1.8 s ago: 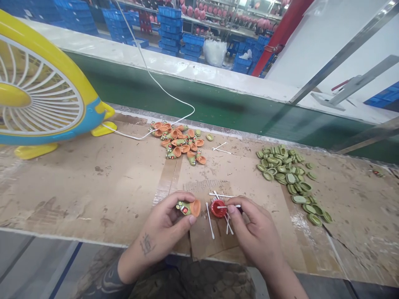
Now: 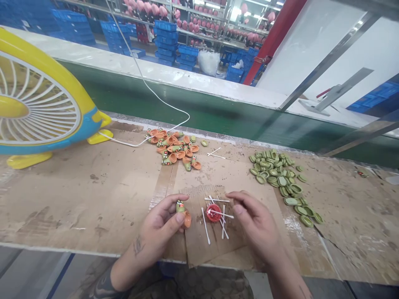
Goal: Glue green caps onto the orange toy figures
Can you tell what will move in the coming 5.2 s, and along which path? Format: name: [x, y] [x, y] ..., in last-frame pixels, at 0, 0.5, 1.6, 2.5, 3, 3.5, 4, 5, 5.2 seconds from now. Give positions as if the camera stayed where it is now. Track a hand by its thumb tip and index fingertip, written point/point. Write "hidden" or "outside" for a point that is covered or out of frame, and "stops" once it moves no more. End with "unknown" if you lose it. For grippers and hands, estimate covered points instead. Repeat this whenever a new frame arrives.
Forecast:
orange and green toy figure: [183, 213] [185, 211] [183, 211] [183, 210] [182, 210] [182, 212] [176, 218] stops
green oval cap: hidden hidden hidden [241, 187] [240, 197] [240, 198] [197, 213] [260, 202] [251, 204]
left hand: [186, 210]/[188, 199] [186, 207]/[185, 197] [183, 208]/[183, 197] [184, 213]/[182, 197] [185, 213]/[182, 197] [186, 217]/[181, 198] [185, 233]/[177, 214] [186, 226]/[179, 211] [186, 226]/[180, 212]
right hand: [232, 202]/[225, 197] [201, 162]/[192, 156] [202, 162]/[191, 156] [245, 191]/[242, 184] [240, 201]/[239, 199] [246, 203]/[240, 205] [204, 221]/[197, 226] [261, 203]/[257, 202] [248, 198]/[240, 194]

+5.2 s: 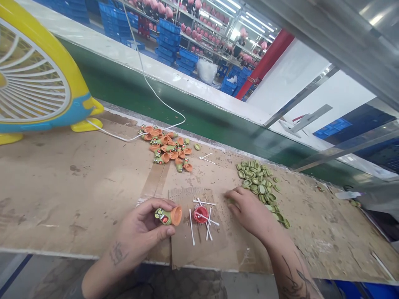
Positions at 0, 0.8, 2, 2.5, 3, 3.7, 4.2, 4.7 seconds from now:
orange and green toy figure: [168, 217] [166, 219] hidden hidden [226, 243] [235, 198] [237, 199] [239, 200]
orange and green toy figure: [161, 159] [161, 159] [161, 159] [161, 159] [161, 159] [161, 159] [163, 162] [173, 199]
green oval cap: [235, 208] [179, 215] hidden hidden [223, 243] [239, 200] [236, 198] [233, 196]
right hand: [233, 203]/[226, 198] [184, 221]/[181, 220] unknown

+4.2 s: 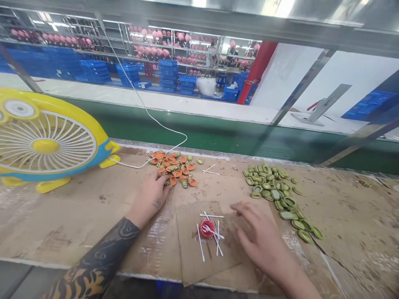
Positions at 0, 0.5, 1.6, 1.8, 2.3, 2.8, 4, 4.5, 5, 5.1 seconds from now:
orange and green toy figure: [170, 181] [179, 215] [184, 235] [184, 236] [183, 230] [183, 229] [179, 231] [179, 234] [176, 228] [175, 227]
white cotton swab: [215, 233] [213, 228] [198, 235] [195, 235] [213, 225] [211, 227] [215, 226] [199, 229] [214, 225] [213, 226]
left hand: [170, 184]/[171, 180] [187, 221]/[185, 205] [188, 237]/[187, 229] [188, 237]/[187, 230] [184, 235]/[187, 224] [184, 234]/[185, 221] [182, 237]/[185, 225] [183, 239]/[184, 226] [179, 236]/[178, 224] [179, 234]/[179, 222]
right hand: [238, 221]/[229, 207] [212, 231]/[204, 230] [203, 235]/[197, 241] [199, 234]/[193, 244] [214, 224]/[209, 229] [214, 225]/[209, 230] [215, 225]/[210, 230] [200, 228]/[196, 235] [215, 221]/[211, 228] [213, 224]/[209, 229]

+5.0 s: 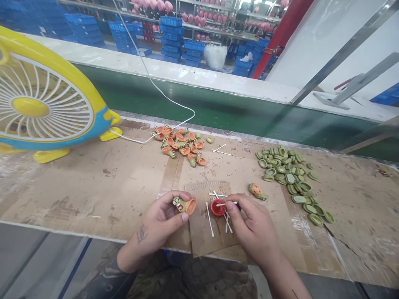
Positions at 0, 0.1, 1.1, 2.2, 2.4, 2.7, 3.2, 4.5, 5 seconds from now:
orange and green toy figure: [185, 205] [184, 205] [186, 207] [185, 205] [186, 206] [186, 206] [183, 209] [178, 211] [202, 216]
white cotton swab: [226, 204] [224, 205] [207, 206] [227, 211] stops
green oval cap: hidden hidden hidden [266, 182] [275, 187] [269, 191] [246, 209] [179, 203] [210, 221]
left hand: [190, 213]/[188, 201] [190, 212]/[189, 200] [189, 208]/[191, 197] [184, 201]/[186, 192] [186, 202]/[187, 192] [187, 203]/[189, 192] [188, 221]/[184, 204] [178, 222]/[173, 211] [207, 219]/[206, 207]
right hand: [228, 201]/[223, 207] [225, 203]/[220, 208] [211, 204]/[205, 210] [271, 183]/[265, 179] [276, 188]/[272, 184] [276, 196]/[265, 185] [250, 215]/[248, 199] [189, 217]/[182, 197] [235, 207]/[232, 212]

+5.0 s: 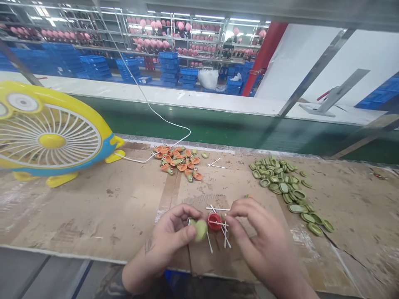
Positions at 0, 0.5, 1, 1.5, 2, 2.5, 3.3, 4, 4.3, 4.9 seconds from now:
orange and green toy figure: [195, 227] [234, 215] [246, 188] stops
orange and green toy figure: [167, 169] [167, 169] [167, 167] [185, 198] [195, 216] [195, 224] [195, 221] [195, 223] [193, 218] [194, 222]
white cotton swab: [219, 223] [219, 223] [219, 223] [221, 226] [219, 219] [214, 221] [221, 215] [214, 219] [220, 216] [218, 219]
green oval cap: [200, 230] [242, 214] [249, 200] [253, 190] stops
left hand: [198, 229]/[200, 218] [224, 202]/[223, 205] [169, 168]/[164, 168] [184, 194]/[183, 188] [199, 222]/[197, 208] [199, 225]/[198, 218] [196, 227]/[198, 214] [197, 226]/[198, 215] [192, 221]/[193, 210] [196, 228]/[199, 217]
right hand: [224, 216]/[221, 221] [238, 216]/[239, 204] [248, 188]/[249, 181] [226, 231]/[215, 229] [222, 220]/[215, 223] [219, 222]/[213, 222] [222, 214]/[218, 219] [216, 219]/[211, 224] [221, 215]/[216, 220] [221, 219]/[215, 222]

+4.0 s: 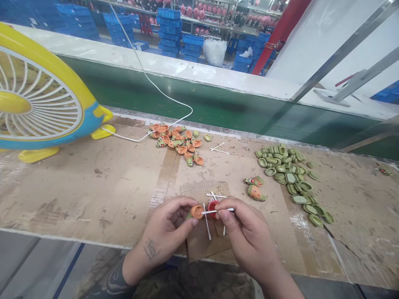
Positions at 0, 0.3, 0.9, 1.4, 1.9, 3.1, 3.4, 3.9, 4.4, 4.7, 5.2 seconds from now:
orange and green toy figure: [195, 213] [193, 207] [193, 212] [192, 214] [187, 209] [189, 208] [190, 208] [190, 209] [186, 211] [187, 210] [190, 211]
white cotton swab: [218, 211] [224, 207] [222, 212] [217, 208] [220, 207] [224, 206] [224, 213] stops
green oval cap: hidden hidden hidden hidden hidden hidden [294, 188] [275, 200] [270, 203] [268, 213] [253, 219]
left hand: [196, 217]/[199, 206] [192, 211]/[193, 200] [196, 218]/[200, 207] [195, 220]/[200, 207] [195, 218]/[195, 203] [195, 212]/[194, 209] [195, 210]/[193, 208] [194, 214]/[193, 207] [195, 217]/[193, 203] [194, 216]/[192, 203] [195, 218]/[196, 201]
right hand: [220, 211]/[214, 217] [225, 207]/[219, 212] [226, 212]/[220, 215] [220, 210]/[214, 215] [222, 207]/[216, 212] [227, 206]/[221, 208] [282, 190]/[281, 184] [275, 204]/[274, 191] [266, 202]/[268, 202] [267, 217]/[269, 215] [252, 225]/[250, 211]

